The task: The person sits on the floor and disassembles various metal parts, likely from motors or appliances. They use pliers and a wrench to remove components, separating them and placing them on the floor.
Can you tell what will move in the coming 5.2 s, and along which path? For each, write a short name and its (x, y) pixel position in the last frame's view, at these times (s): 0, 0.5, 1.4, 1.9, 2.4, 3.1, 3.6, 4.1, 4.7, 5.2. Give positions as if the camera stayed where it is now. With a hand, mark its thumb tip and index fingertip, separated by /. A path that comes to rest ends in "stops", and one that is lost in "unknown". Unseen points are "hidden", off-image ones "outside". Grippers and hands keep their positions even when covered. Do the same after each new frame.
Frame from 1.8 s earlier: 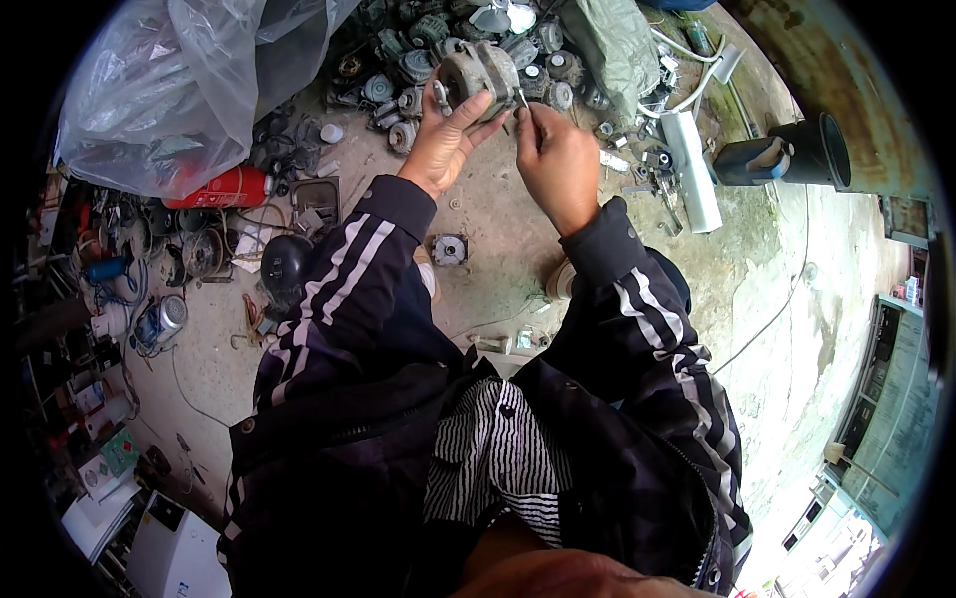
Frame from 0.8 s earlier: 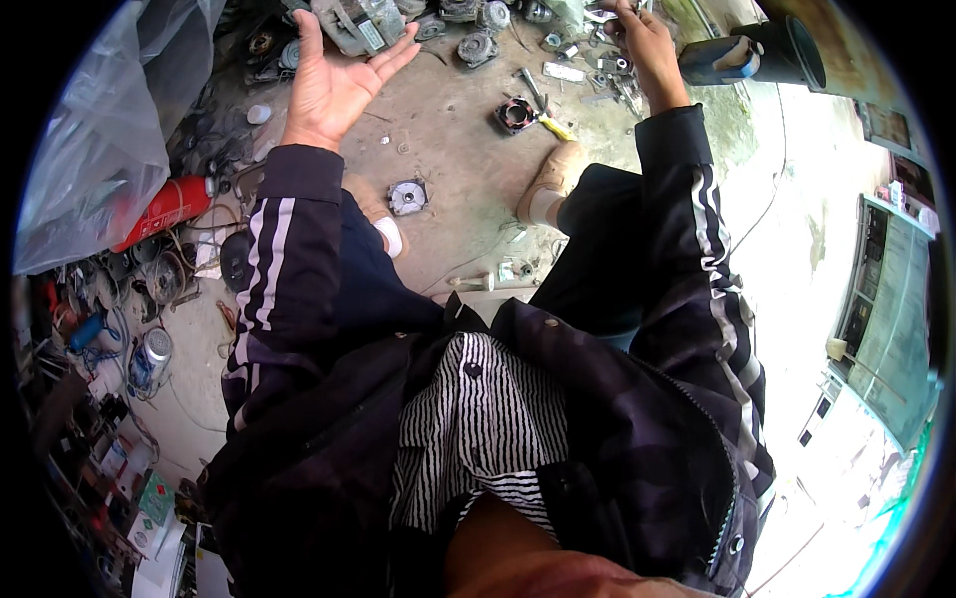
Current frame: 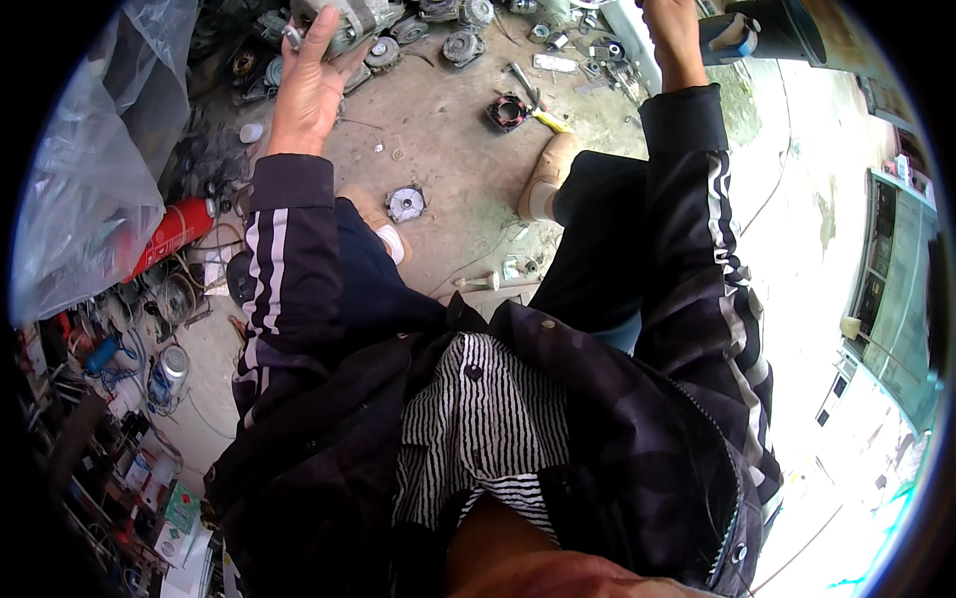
grey metal electric motor: (347, 18) (322, 29) (315, 91) (352, 66) (363, 28) (333, 25) (315, 42) (312, 32) stops
pink-handled pliers: hidden hidden (608, 184) (608, 184) (630, 165) (476, 15) (401, 91) (373, 128) (367, 135) (363, 135)
left hand: (325, 21)/(327, 3) (285, 36)/(322, 16) (280, 90)/(321, 75) (329, 54)/(360, 59) (342, 29)/(362, 29) (311, 37)/(352, 21) (270, 56)/(330, 27) (264, 49)/(338, 15) (261, 56)/(355, 17) (259, 58)/(361, 12)
right hand: outside (724, 134)/(700, 123) (571, 243)/(575, 247) (571, 219)/(575, 228) (634, 146)/(624, 156) (448, 14)/(438, 21) (388, 110)/(376, 116) (370, 147)/(364, 160) (369, 134)/(353, 146) (377, 139)/(354, 147)

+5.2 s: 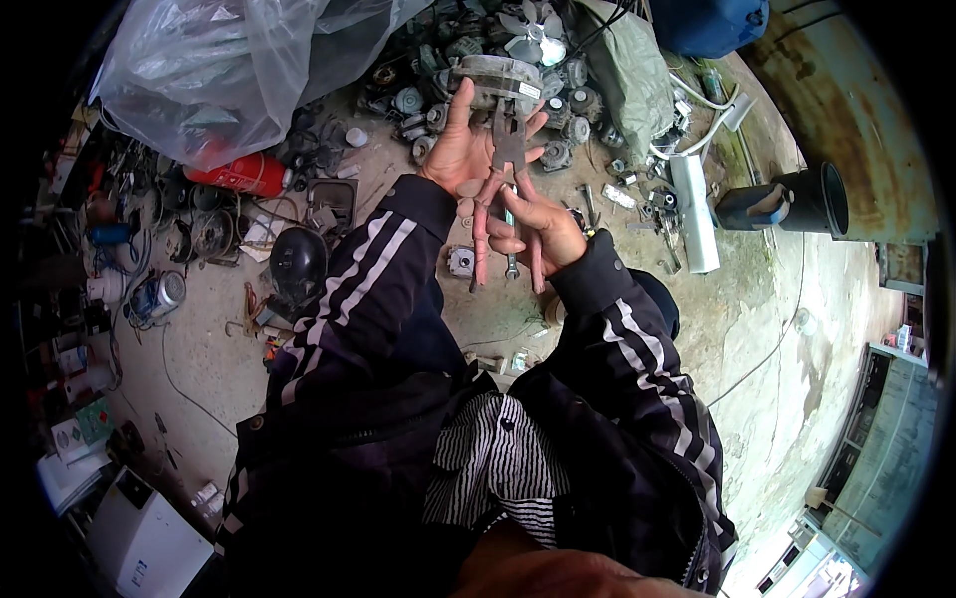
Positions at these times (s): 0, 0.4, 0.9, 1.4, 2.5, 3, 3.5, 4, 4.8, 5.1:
grey metal electric motor: (497, 87) (489, 82) (476, 84) (479, 91) (482, 98) (493, 93) (487, 99) stops
pink-handled pliers: (508, 176) (500, 181) (534, 172) (542, 167) (542, 171) (548, 177) stops
left hand: (460, 78)/(527, 92) (450, 75)/(507, 82) (461, 86)/(457, 64) (482, 101)/(459, 66) (492, 105)/(460, 75) (506, 137)/(467, 58) (501, 141)/(473, 68) (501, 145)/(475, 73) (505, 148)/(480, 75) (507, 141)/(472, 67)
right hand: (512, 184)/(490, 183) (498, 197)/(477, 211) (528, 196)/(528, 191) (535, 191)/(543, 181) (531, 192)/(539, 194) (537, 193)/(541, 203) (538, 197)/(542, 205) (539, 199)/(543, 206) (537, 201)/(541, 206) (531, 193)/(533, 205)

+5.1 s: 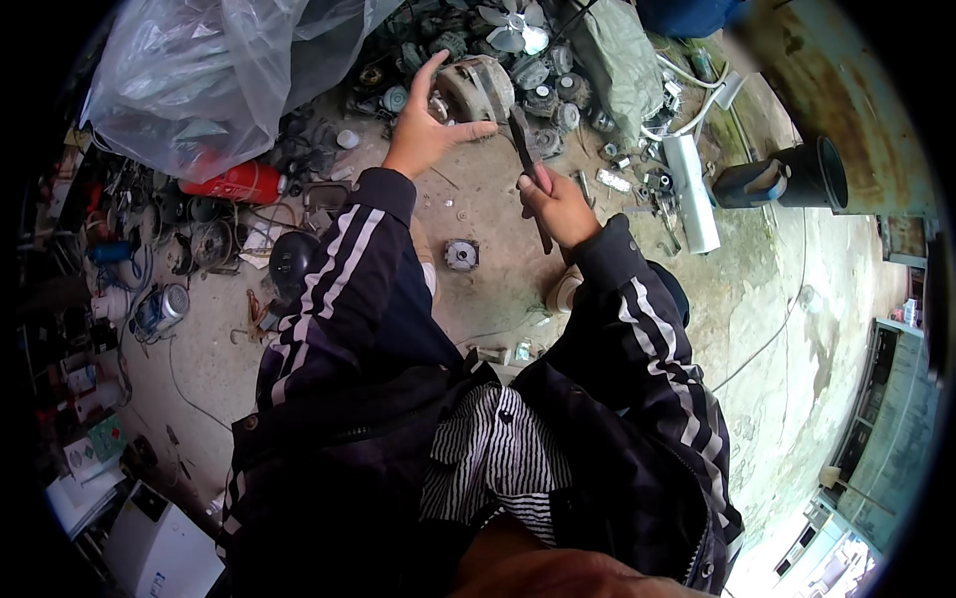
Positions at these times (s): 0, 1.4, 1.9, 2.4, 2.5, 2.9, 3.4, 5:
grey metal electric motor: (472, 93) (472, 101) (486, 119) (472, 119) (473, 120) (500, 128) (522, 150) (466, 213)
pink-handled pliers: (532, 169) (589, 170) (544, 129) (538, 137) (558, 134) (552, 130) (565, 152) (515, 251)
left hand: (492, 129)/(452, 59) (448, 88)/(478, 101) (506, 148)/(469, 95) (498, 138)/(461, 101) (492, 131)/(458, 106) (501, 128)/(484, 123) (480, 104)/(478, 117) (502, 123)/(510, 140)
right hand: (520, 180)/(523, 192) (577, 138)/(576, 144) (552, 155)/(561, 118) (536, 161)/(545, 145) (534, 150)/(537, 151) (502, 151)/(527, 135) (523, 157)/(538, 169) (552, 113)/(587, 104)

